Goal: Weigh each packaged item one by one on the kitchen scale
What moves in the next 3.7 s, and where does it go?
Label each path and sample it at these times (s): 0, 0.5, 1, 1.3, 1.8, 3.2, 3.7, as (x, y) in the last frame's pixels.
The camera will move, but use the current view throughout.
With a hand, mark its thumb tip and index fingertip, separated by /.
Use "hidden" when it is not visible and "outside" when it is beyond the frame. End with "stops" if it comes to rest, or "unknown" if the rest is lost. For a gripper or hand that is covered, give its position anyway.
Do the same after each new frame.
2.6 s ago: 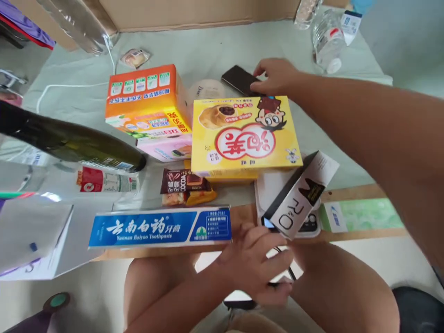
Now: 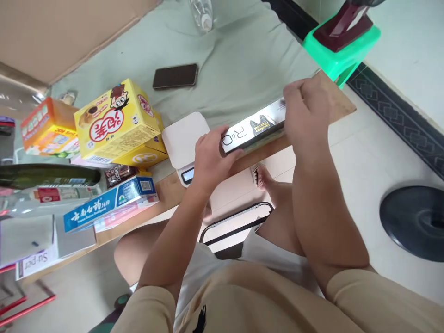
silver and black R&O toothpaste box: (255, 128) (265, 132) stops
blue Yunnan Baiyao toothpaste box: (111, 203) (111, 203) (115, 207) (131, 201) (119, 200) (124, 207) (124, 207)
pink toothpaste box: (125, 215) (125, 215) (125, 215) (125, 215) (126, 219) (173, 209) (180, 139)
right hand: (284, 91)/(280, 101) (254, 104)/(235, 106) (130, 217)/(106, 207) (130, 213)/(111, 202) (130, 212)/(114, 201) (160, 186)/(148, 178) (187, 177)/(179, 176)

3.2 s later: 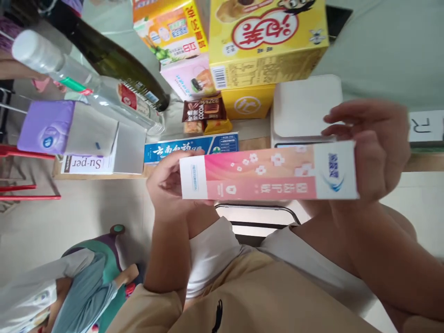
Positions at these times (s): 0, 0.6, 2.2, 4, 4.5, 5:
pink toothpaste box: (269, 173) (333, 89) (300, 96) (416, 103) (413, 100) outside
right hand: (351, 135)/(329, 116) (386, 140)/(382, 133) (324, 198)/(313, 203) outside outside unknown

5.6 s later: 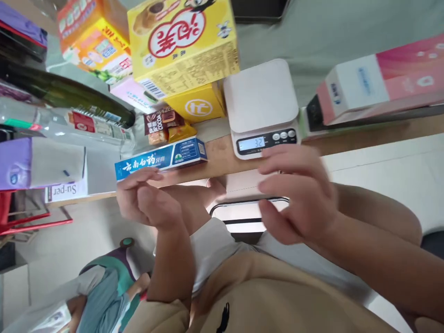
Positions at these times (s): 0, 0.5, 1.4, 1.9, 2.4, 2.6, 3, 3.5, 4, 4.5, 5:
blue Yunnan Baiyao toothpaste box: (161, 159) (158, 161) (209, 139) (246, 111) (256, 76) (251, 84) (251, 84) (251, 84) (254, 82) (290, 39) hidden
left hand: (145, 186)/(156, 181) (122, 174)/(103, 173) (195, 176)/(151, 158) (221, 163)/(199, 151) unknown
right hand: (264, 195)/(259, 193) (179, 187)/(168, 167) (230, 144)/(229, 120) (235, 151)/(231, 117) (237, 150)/(231, 135) (236, 168)/(234, 167) (209, 206)/(226, 206) (200, 207)/(219, 205) (202, 218)/(216, 212) (210, 272)/(222, 244) (207, 260)/(229, 229)

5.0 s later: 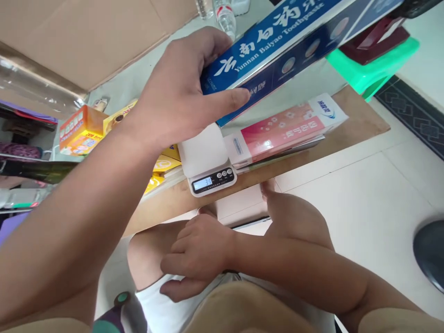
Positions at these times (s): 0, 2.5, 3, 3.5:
blue Yunnan Baiyao toothpaste box: (295, 46) (312, 105) (307, 105) (304, 113)
left hand: (238, 105)/(235, 65) (251, 170)/(232, 145) (249, 170)/(232, 144) (185, 192)/(188, 186)

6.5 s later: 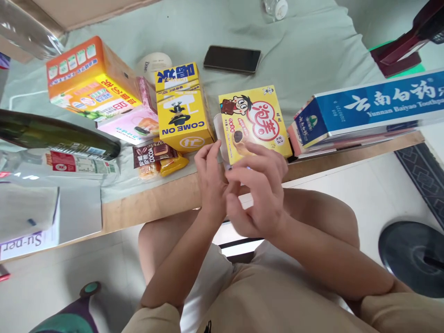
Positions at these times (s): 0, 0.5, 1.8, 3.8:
yellow cream puff box with cartoon boy: (255, 123) (239, 129) (236, 129) outside
left hand: (236, 169)/(228, 148) (245, 174)/(236, 155) (230, 182)/(215, 153) outside
right hand: (236, 193)/(228, 180) (247, 194)/(240, 195) (249, 182)/(253, 173) outside

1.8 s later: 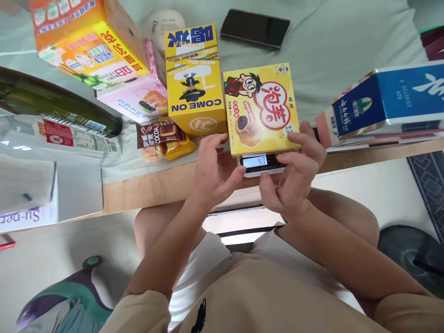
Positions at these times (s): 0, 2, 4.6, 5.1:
yellow cream puff box with cartoon boy: (261, 108) outside (373, 144) (373, 144)
yellow COME ON box: (195, 80) (195, 80) (192, 67) (253, 84)
left hand: (244, 170)/(230, 137) outside (172, 172)/(166, 92) (233, 169)/(232, 106)
right hand: (266, 173)/(274, 163) outside (223, 148)/(212, 70) (258, 170)/(292, 110)

